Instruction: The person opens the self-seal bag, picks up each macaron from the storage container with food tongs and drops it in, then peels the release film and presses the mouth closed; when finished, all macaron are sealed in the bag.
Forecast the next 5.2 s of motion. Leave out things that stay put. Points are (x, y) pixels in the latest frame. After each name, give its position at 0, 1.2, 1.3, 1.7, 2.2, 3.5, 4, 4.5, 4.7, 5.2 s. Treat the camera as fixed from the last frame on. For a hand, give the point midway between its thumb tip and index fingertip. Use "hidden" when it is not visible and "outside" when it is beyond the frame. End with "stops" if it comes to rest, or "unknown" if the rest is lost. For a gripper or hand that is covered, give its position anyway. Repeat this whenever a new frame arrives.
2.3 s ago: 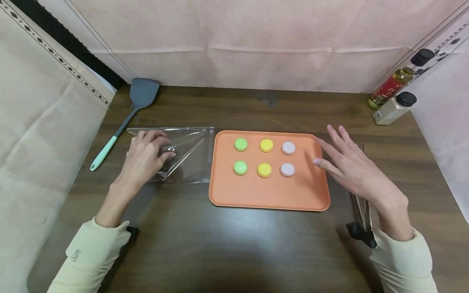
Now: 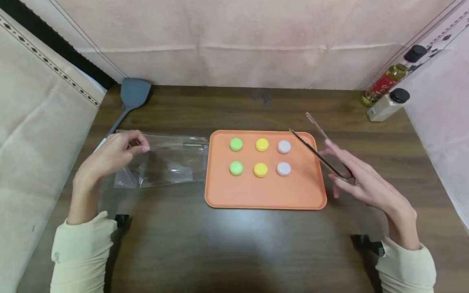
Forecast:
clear plastic bag: (163, 160) (165, 160) (165, 160) (164, 160) (161, 162) (159, 164) (161, 165) (157, 167) stops
metal tongs: (327, 153) (315, 161) (315, 163) (316, 161) (296, 161) (212, 160) (188, 163) (180, 163) (175, 163) (168, 161)
pale lavender macaron: (284, 146) (284, 146) (284, 146) (283, 143) (259, 147) (181, 157) (156, 162) (149, 165) (144, 166) (136, 166)
right hand: (327, 164) (323, 171) (322, 172) (323, 170) (305, 171) (224, 164) (201, 164) (192, 164) (187, 164) (179, 164)

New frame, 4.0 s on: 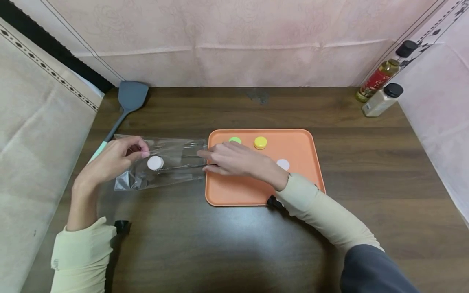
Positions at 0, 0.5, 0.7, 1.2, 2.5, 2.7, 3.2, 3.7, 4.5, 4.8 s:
metal tongs: (188, 162) (180, 162) (175, 162) (168, 161) (249, 160) (289, 154) (317, 160) (316, 164) (313, 169) (313, 169)
pale lavender macaron: (155, 163) (149, 166) (144, 167) (136, 168) stops
right hand: (200, 163) (191, 164) (186, 164) (178, 164) (260, 167) (298, 165) (324, 167) (324, 170) (320, 174) (320, 175)

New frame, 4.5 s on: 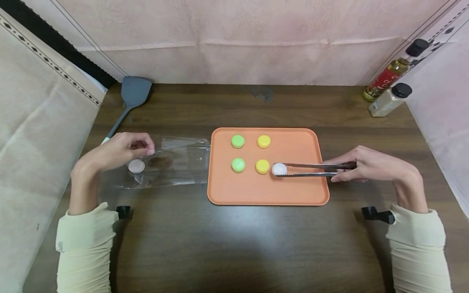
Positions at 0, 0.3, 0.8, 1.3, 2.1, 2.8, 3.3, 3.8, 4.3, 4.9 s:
metal tongs: (317, 169) (316, 170) (302, 168) (258, 159) (202, 160) (181, 156) (174, 153) (170, 155) (197, 151) (304, 159)
pale lavender macaron: (279, 169) (280, 170) (264, 169) (223, 158) (171, 156) (154, 151) hidden hidden hidden hidden
right hand: (324, 175) (323, 176) (312, 176) (269, 166) (212, 170) (189, 164) (180, 161) (175, 162) (216, 164) (314, 168)

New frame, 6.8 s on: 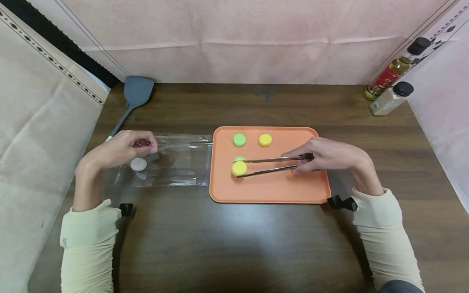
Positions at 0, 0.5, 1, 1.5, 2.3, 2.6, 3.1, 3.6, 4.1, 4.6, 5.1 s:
metal tongs: (276, 164) (251, 160) (229, 163) (208, 158) (185, 163) (185, 163) (206, 160) (252, 152) (297, 139) stops
yellow macaron: (239, 168) (217, 161) (197, 162) (177, 155) (155, 163) stops
right hand: (286, 169) (262, 166) (241, 171) (219, 167) (193, 167) (192, 167) (222, 165) (266, 159) (307, 146) stops

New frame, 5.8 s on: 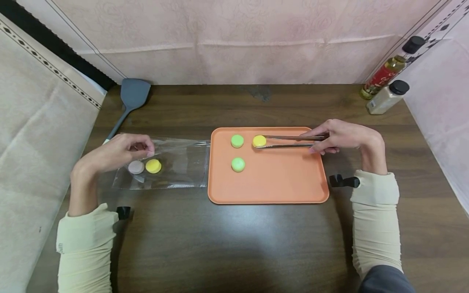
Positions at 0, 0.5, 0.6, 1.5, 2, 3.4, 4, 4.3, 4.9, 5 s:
metal tongs: (293, 142) (271, 148) (261, 151) (221, 159) (207, 158) (186, 153) (218, 154) (263, 153) (272, 155) (272, 155)
yellow macaron: (259, 142) (236, 151) (226, 153) (189, 158) (177, 157) (159, 149) stops
right hand: (302, 146) (282, 155) (271, 156) (230, 167) (215, 164) (193, 157) (231, 165) (275, 156) (285, 156) (283, 156)

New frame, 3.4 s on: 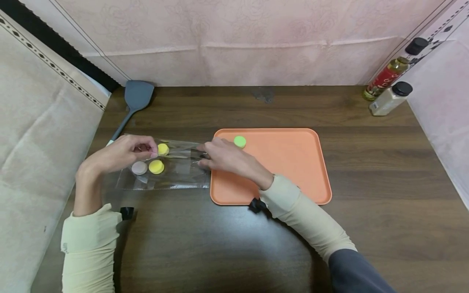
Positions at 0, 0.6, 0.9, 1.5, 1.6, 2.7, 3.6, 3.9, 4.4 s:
metal tongs: (188, 154) (221, 154) (265, 154) (275, 156) (274, 156) (270, 158) (233, 158) (218, 158) (206, 160)
green macaron: (240, 167) (240, 167) (240, 167) (240, 167) (240, 167) (236, 167) (200, 163) (184, 162) (174, 161)
right hand: (195, 157) (233, 165) (277, 157) (287, 157) (286, 157) (281, 162) (244, 162) (228, 163) (215, 166)

